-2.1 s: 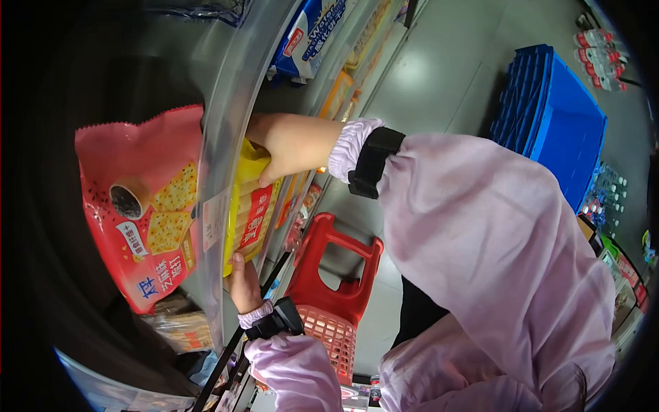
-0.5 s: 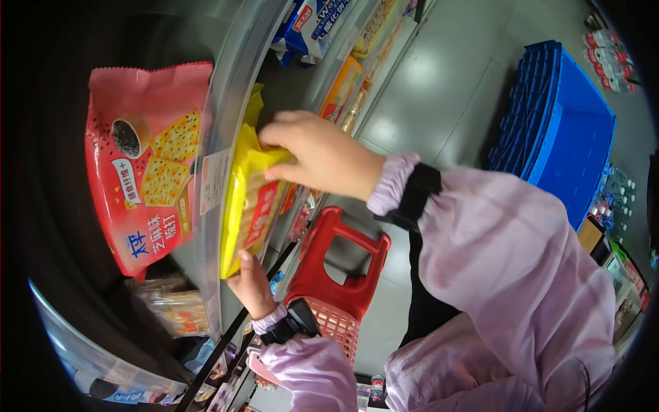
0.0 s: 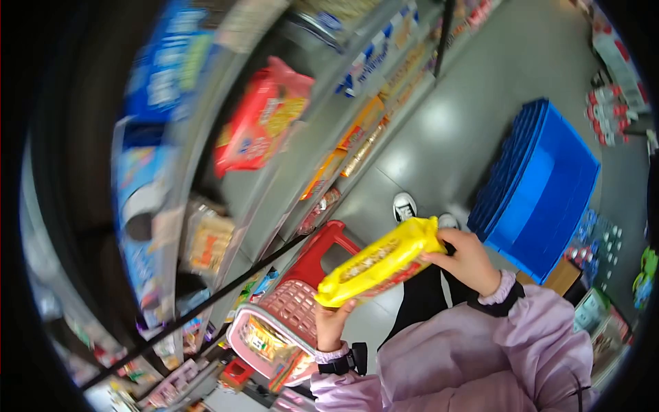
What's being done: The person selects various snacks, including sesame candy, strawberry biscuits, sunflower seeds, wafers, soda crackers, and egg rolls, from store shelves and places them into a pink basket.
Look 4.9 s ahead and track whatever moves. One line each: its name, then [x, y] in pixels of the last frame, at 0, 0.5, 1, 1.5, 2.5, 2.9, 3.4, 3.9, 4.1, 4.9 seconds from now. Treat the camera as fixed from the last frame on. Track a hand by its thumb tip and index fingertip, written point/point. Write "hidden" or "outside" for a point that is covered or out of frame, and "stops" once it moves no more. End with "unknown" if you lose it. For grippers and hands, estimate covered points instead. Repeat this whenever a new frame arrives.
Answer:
yellow egg roll pack: [379, 262] outside outside outside [204, 348] hidden hidden hidden hidden outside
left hand: [353, 302]/[340, 283] [362, 401]/[350, 378] outside outside [210, 348]/[211, 341] [208, 323]/[208, 319] [211, 331]/[208, 327] [230, 380]/[229, 375] [234, 388]/[233, 383] outside
right hand: [425, 259]/[435, 243] [437, 367]/[440, 350] outside outside [217, 333]/[215, 328] [220, 308]/[221, 306] [221, 317]/[219, 313] [228, 385]/[228, 380] [231, 403]/[230, 396] outside

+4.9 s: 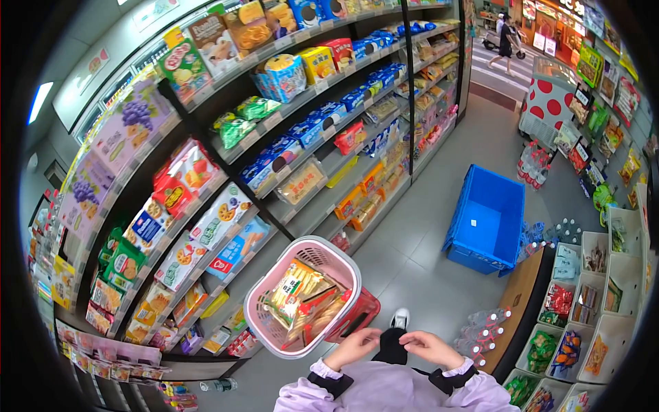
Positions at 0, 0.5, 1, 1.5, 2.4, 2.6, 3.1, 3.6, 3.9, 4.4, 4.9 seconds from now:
yellow egg roll pack: [342, 171] hidden hidden hidden hidden hidden hidden [349, 163] [352, 164] [356, 165] [391, 190]
left hand: [378, 341]/[380, 332] [391, 225]/[391, 222] [365, 192]/[358, 192] [333, 192]/[326, 195] [320, 177]/[315, 178] [320, 176]/[316, 177] [322, 175]/[319, 176] [335, 176]/[332, 175] [328, 178]/[325, 177] [341, 177]/[339, 177] [379, 200]/[370, 200]
right hand: [408, 347]/[403, 339] [433, 221]/[429, 220] [415, 164]/[411, 162] [374, 157]/[370, 149] [349, 165]/[347, 162] [349, 162]/[347, 160] [351, 158]/[348, 154] [361, 156]/[359, 149] [355, 152]/[355, 148] [367, 158]/[366, 155] [409, 176]/[407, 172]

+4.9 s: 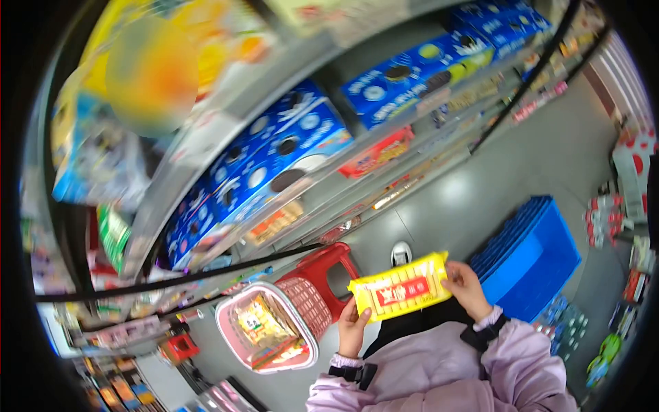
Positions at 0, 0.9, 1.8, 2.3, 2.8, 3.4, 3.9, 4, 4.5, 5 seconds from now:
yellow egg roll pack: [401, 289] outside [189, 394] [179, 324] [183, 302] hidden hidden hidden hidden [164, 353]
left hand: [369, 310]/[360, 293] [254, 403]/[244, 387] [199, 392]/[191, 383] [187, 326]/[186, 320] [187, 302]/[187, 298] [191, 293]/[190, 291] [198, 290]/[197, 287] [195, 293]/[193, 289] [214, 359]/[213, 353] [241, 402]/[243, 396]
right hand: [442, 282]/[446, 265] [294, 410]/[294, 402] [208, 395]/[204, 385] [199, 320]/[197, 310] [202, 295]/[202, 288] [211, 281]/[212, 273] [213, 281]/[214, 275] [211, 283]/[210, 277] [201, 361]/[202, 353] outside

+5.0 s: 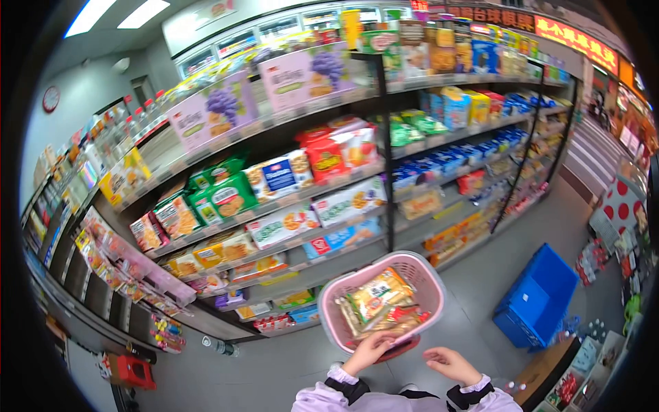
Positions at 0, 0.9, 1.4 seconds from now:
left hand: [389, 343]/[392, 334] [453, 257]/[454, 253] [447, 238]/[446, 238]
right hand: [428, 365]/[425, 355] [498, 275]/[494, 272] [483, 232]/[480, 229]

